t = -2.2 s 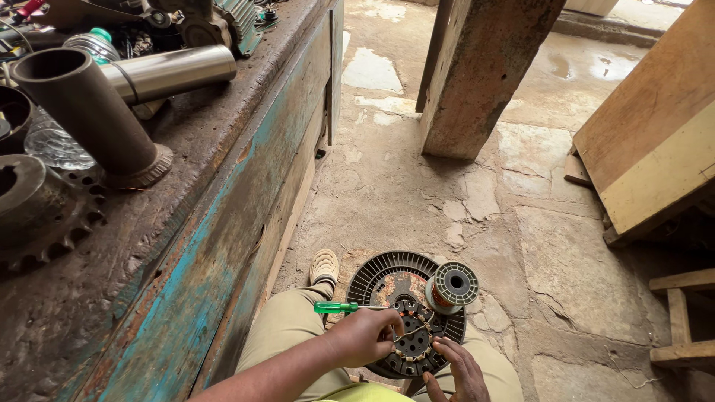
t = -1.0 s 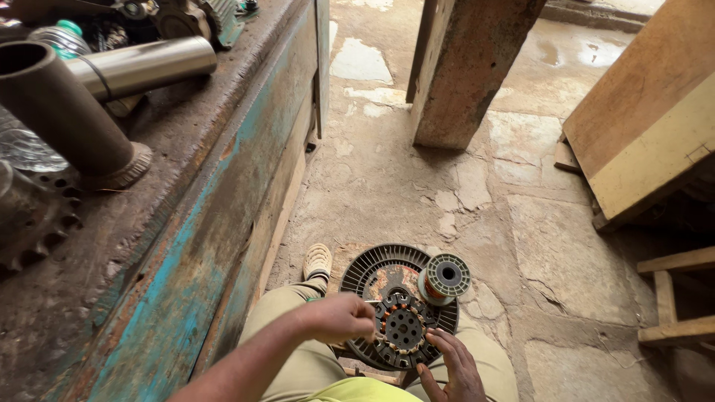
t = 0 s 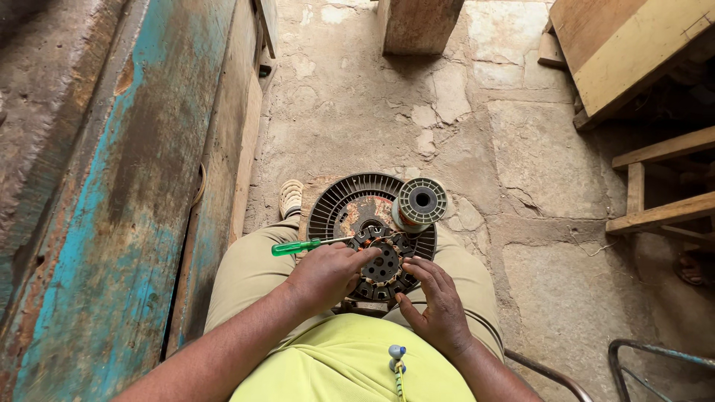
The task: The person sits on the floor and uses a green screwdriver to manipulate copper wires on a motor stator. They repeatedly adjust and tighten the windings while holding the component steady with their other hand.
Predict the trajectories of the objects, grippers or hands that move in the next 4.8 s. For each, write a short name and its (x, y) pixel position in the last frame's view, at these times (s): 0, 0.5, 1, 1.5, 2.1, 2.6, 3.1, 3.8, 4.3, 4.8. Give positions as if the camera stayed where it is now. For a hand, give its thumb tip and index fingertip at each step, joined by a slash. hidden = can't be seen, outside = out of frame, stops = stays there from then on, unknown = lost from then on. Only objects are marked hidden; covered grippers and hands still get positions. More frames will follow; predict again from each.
left hand: (352, 278)/(376, 250) (356, 275)/(375, 252) (356, 280)/(373, 255) (357, 279)/(374, 251) (352, 285)/(365, 263) (350, 278)/(358, 265) (357, 278)/(358, 272) (360, 286)/(366, 264) (355, 264)/(359, 256) (377, 284)/(382, 271)
right hand: (399, 297)/(405, 263) (400, 297)/(405, 263) (398, 296)/(406, 263) (398, 297)/(404, 263) (396, 300)/(403, 267) (398, 298)/(404, 267) (397, 298)/(404, 268) (401, 294)/(408, 262) (407, 290)/(413, 259) (383, 275)/(377, 265)

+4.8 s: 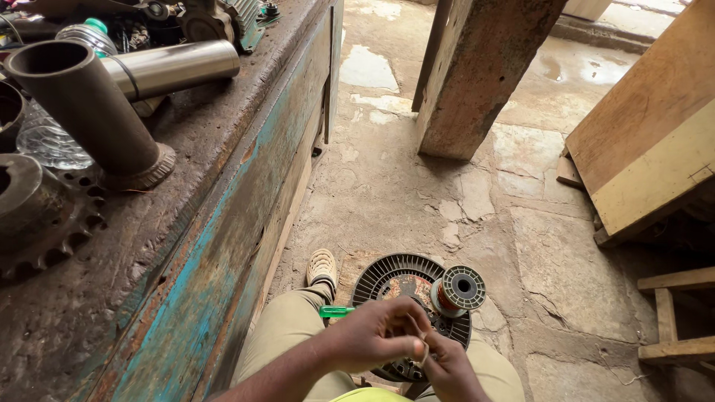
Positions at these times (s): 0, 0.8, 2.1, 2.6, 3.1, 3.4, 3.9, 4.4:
left hand: (418, 347)/(423, 335) (368, 340)/(369, 329) (359, 349)/(359, 338) (367, 347)/(367, 337) (365, 349)/(365, 340) (366, 373)/(379, 337) (362, 370)/(381, 333) (364, 371)/(386, 336)
right hand: (412, 346)/(407, 336) (481, 343)/(484, 327) (395, 355)/(394, 332) (409, 352)/(407, 342) (398, 358)/(394, 346) (395, 355)/(392, 345) (399, 355)/(391, 336) (401, 350)/(396, 332)

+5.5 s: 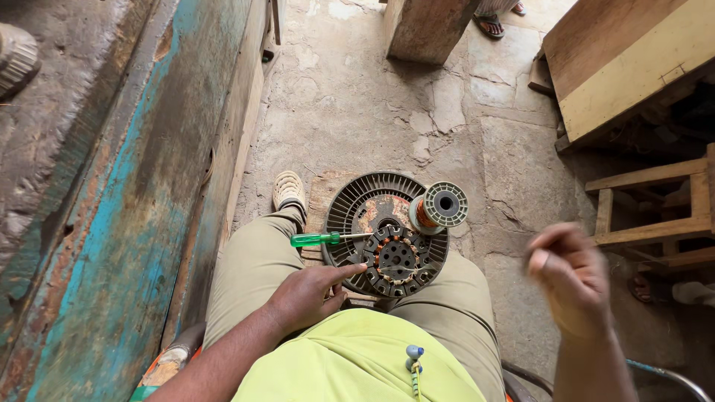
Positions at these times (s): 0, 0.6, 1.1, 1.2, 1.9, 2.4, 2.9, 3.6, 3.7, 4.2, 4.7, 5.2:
thin pale wire: (403, 269) (403, 269) (403, 269) (403, 269) (403, 269) (403, 269) (403, 269) (403, 269) (403, 269) (394, 271) stops
right hand: (531, 258)/(536, 250) (382, 274)/(374, 255) (381, 286)/(376, 269) (383, 284)/(378, 270) (384, 280)/(381, 258) (386, 277)/(385, 258) (379, 280)/(376, 257) (566, 242)/(565, 243) (573, 232)/(589, 231) (376, 280)/(371, 256) (389, 269)/(389, 253) (384, 277)/(386, 269)

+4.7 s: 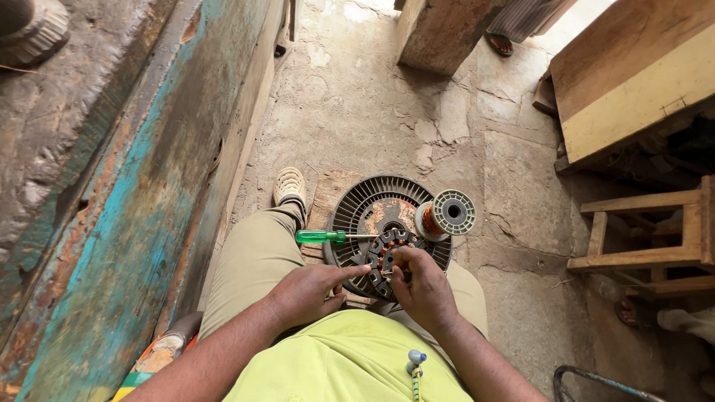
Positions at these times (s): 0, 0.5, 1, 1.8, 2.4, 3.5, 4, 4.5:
thin pale wire: (388, 274) (392, 274) (393, 273) (395, 272) hidden (395, 287) (402, 282) (399, 282)
right hand: (393, 270)/(396, 254) (388, 278)/(390, 270) (396, 298)/(394, 283) (406, 285)/(407, 265) (385, 286)/(382, 268) (416, 306)/(414, 296) (439, 275)/(447, 254) (388, 282)/(390, 251)

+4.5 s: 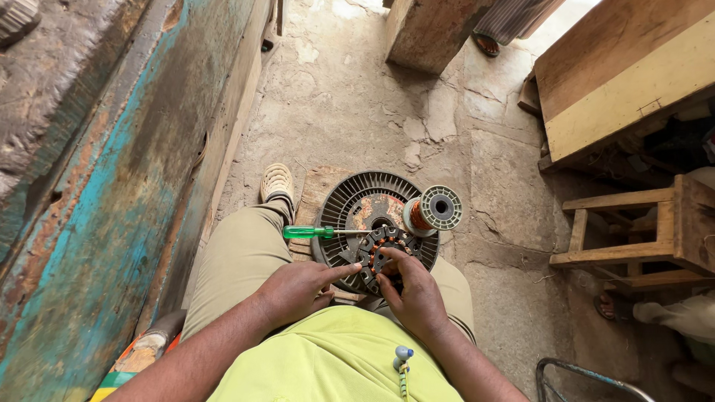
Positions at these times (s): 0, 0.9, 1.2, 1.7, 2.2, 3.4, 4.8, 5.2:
thin pale wire: (394, 280) (389, 281) (386, 275) (403, 280) (406, 283) (423, 283) (406, 283) (400, 283)
left hand: (332, 300)/(360, 263) (332, 300)/(359, 263) (332, 300)/(360, 264) (368, 290)/(395, 267) (376, 281)/(404, 258) (374, 283)/(388, 268) (372, 275)/(393, 260) (369, 286)/(385, 260)
right hand: (382, 280)/(384, 250) (384, 285)/(385, 274) (389, 283)/(396, 264) (434, 293)/(446, 277) (430, 289)/(438, 273) (416, 291)/(421, 273) (411, 292)/(416, 274) (400, 309)/(413, 278)

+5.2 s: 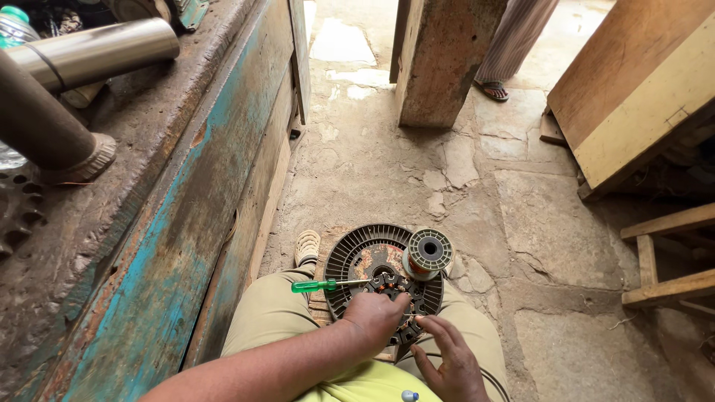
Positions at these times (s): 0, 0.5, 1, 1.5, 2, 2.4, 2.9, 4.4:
left hand: (382, 329)/(394, 302) (379, 334)/(392, 311) (374, 326)/(383, 309) (381, 324)/(387, 311) (373, 327)/(386, 313) (372, 327)/(384, 313) (369, 336)/(372, 316) (379, 340)/(370, 330)

